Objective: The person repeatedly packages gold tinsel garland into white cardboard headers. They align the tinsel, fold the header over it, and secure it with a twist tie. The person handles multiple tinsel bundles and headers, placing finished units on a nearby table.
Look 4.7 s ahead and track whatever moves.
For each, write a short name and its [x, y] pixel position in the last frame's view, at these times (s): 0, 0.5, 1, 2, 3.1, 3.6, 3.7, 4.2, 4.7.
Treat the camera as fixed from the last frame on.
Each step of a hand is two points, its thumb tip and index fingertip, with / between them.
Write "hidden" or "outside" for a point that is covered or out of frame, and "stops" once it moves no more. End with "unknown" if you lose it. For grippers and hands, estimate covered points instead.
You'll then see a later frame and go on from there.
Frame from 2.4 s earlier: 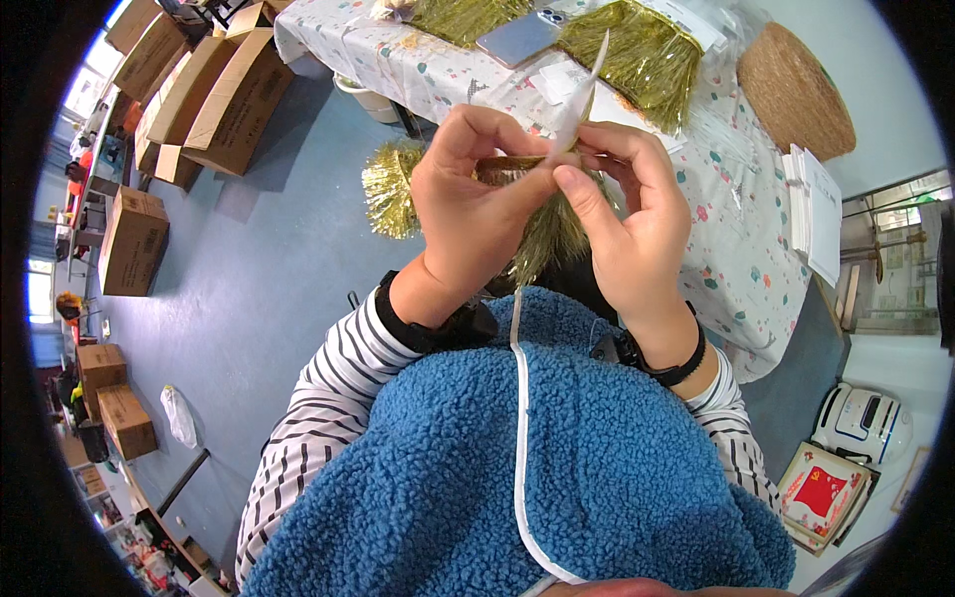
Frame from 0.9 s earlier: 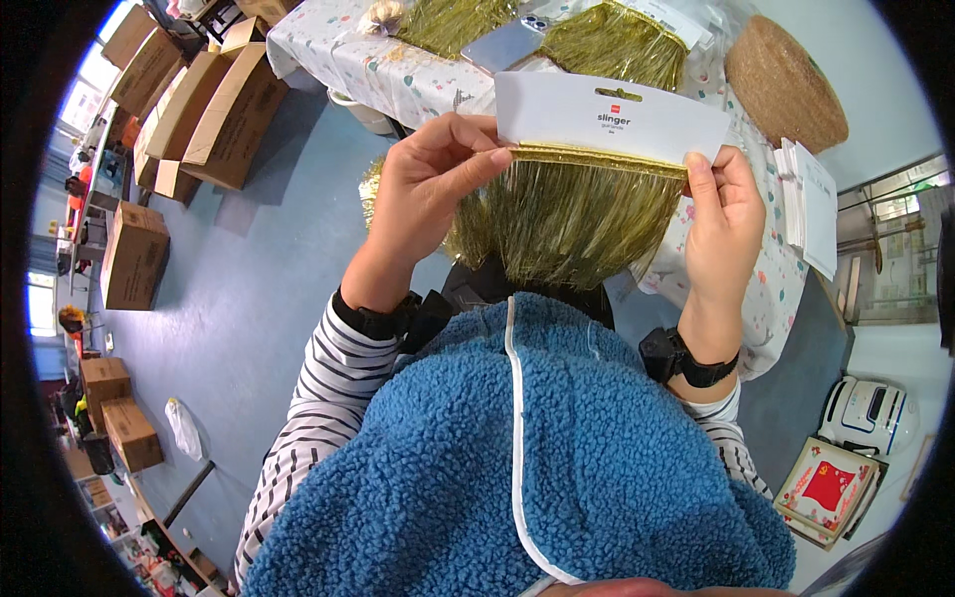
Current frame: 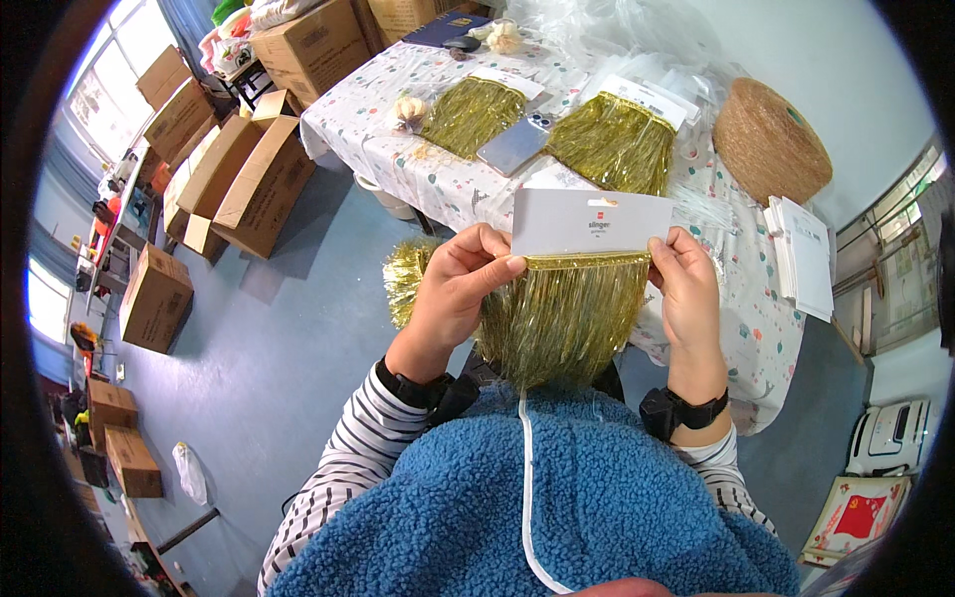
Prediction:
white cardboard header card: [592, 224] [576, 200] [573, 230] [629, 214] [609, 227] [608, 228] [609, 227] [606, 233] [601, 234]
gold tinsel garland: [561, 313] [535, 288] [568, 322] [597, 295] [599, 306] [605, 304] [605, 303] [608, 304] [599, 320]
left hand: [515, 261]/[504, 265] [531, 252]/[521, 260] [591, 283]/[580, 285] [545, 285]/[534, 270] [584, 256]/[580, 264] [621, 298]/[610, 247] [623, 295]/[606, 249] [611, 291]/[597, 272] [617, 276]/[604, 263]
right hand: [651, 239]/[646, 243] [559, 258]/[574, 235] [600, 256]/[603, 258] [683, 232]/[683, 247] [655, 242]/[665, 252] [650, 244]/[658, 253] [651, 244]/[658, 253] [642, 250]/[650, 255] [628, 256]/[635, 261]

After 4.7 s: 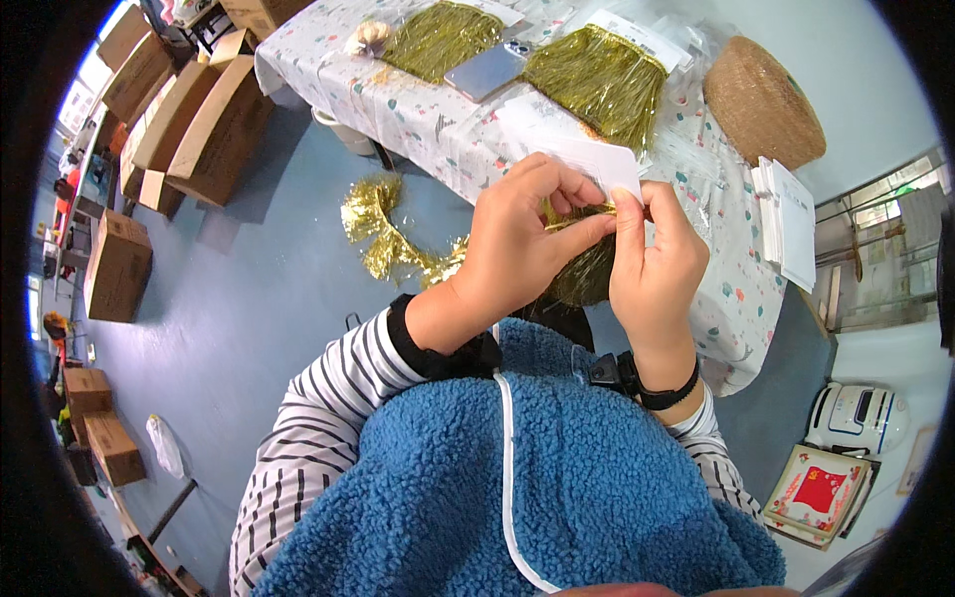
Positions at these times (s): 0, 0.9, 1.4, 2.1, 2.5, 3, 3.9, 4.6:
white cardboard header card: [589, 167] [584, 161] [581, 155] [616, 149] [614, 149] [588, 159] [606, 153] [610, 154]
gold tinsel garland: [582, 266] [565, 245] [560, 238] [585, 233] [569, 236] [551, 246] [576, 244] [568, 243]
left hand: [604, 217]/[591, 201] [337, 174]/[336, 173] [483, 237]/[480, 225] [514, 262]/[494, 190] [503, 210]/[493, 203] [496, 185]/[485, 191] [527, 231]/[530, 187] [472, 178]/[462, 155]
right hand: [621, 195]/[628, 202] [640, 178]/[645, 194] [641, 176]/[646, 187] [675, 172]/[675, 184] [678, 175]/[669, 185] [665, 178]/[653, 186] [672, 179]/[661, 188] [676, 179]/[667, 193]

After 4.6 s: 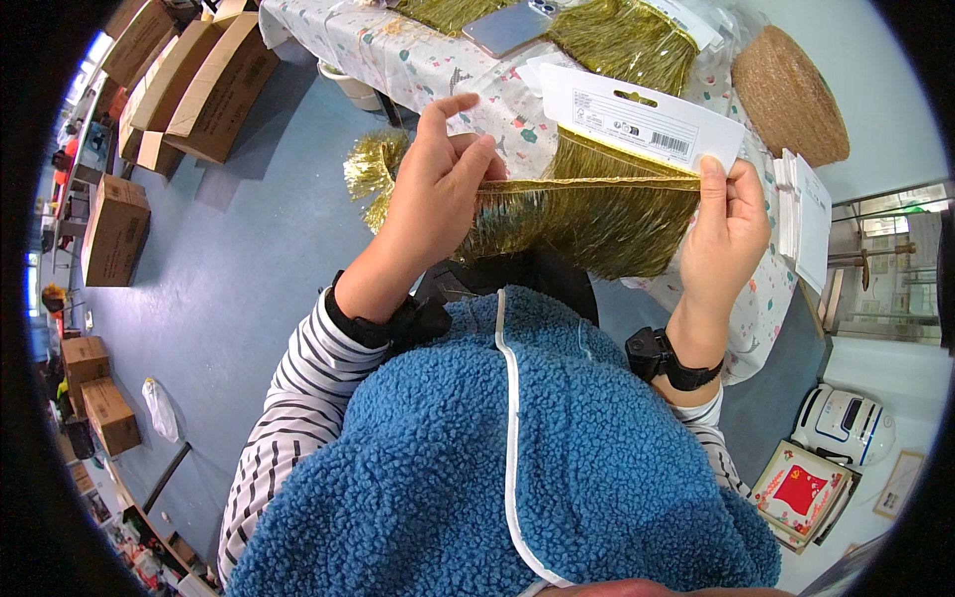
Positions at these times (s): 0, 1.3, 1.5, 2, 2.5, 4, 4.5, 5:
white cardboard header card: [642, 124] [610, 117] [564, 64] [567, 94] [600, 117] [616, 118] [555, 53] [579, 91]
gold tinsel garland: [589, 213] [576, 223] [540, 180] [552, 228] [567, 201] [573, 215] [538, 174] [549, 228]
left hand: [490, 135]/[479, 110] [524, 147]/[506, 152] [507, 102]/[489, 108] [588, 167]/[553, 154] [524, 157]/[511, 128] [519, 154]/[504, 160] [490, 97]/[484, 107] [584, 171]/[564, 157]
right hand: [710, 160]/[697, 173] [696, 152]/[680, 147] [689, 134]/[692, 124] [584, 155]/[594, 150] [681, 148]/[681, 161] [700, 149]/[688, 156] [644, 119]/[657, 106] [592, 151]/[598, 142]

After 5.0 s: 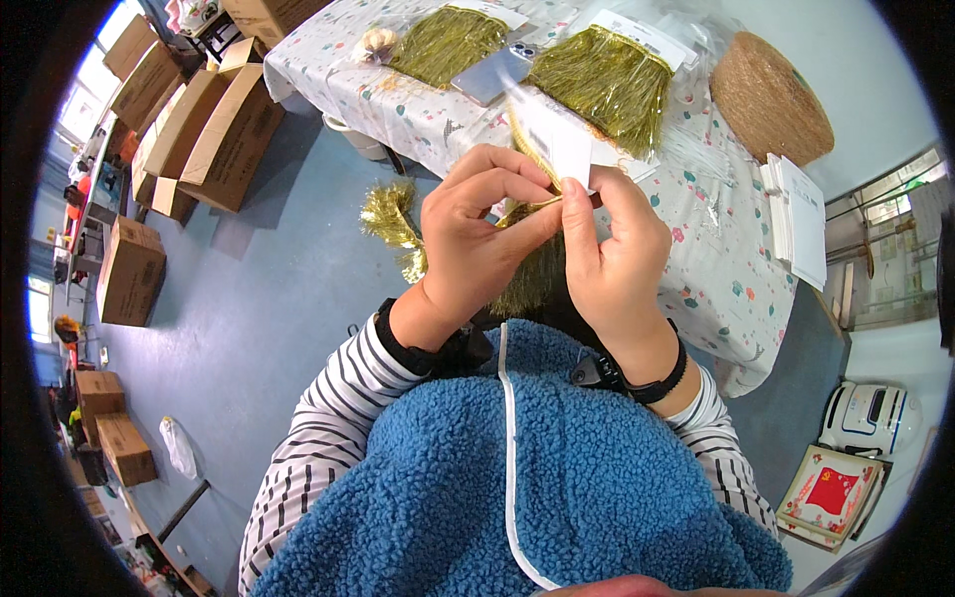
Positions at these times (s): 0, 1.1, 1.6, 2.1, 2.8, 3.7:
white cardboard header card: [549, 134] [581, 146] [582, 146] [526, 110] [530, 142] [560, 146]
gold tinsel garland: [534, 261] [545, 249] [552, 255] [519, 221] [542, 277] [581, 255]
left hand: [562, 207]/[542, 196] [483, 171]/[479, 173] [492, 173]/[487, 178] [477, 151]/[465, 156] [574, 225]/[544, 212] [602, 221]/[608, 177]
right hand: [564, 188]/[571, 179] [669, 181]/[647, 185] [665, 178]/[642, 175] [646, 177]/[646, 165] [558, 209]/[574, 195] [624, 182]/[630, 190]

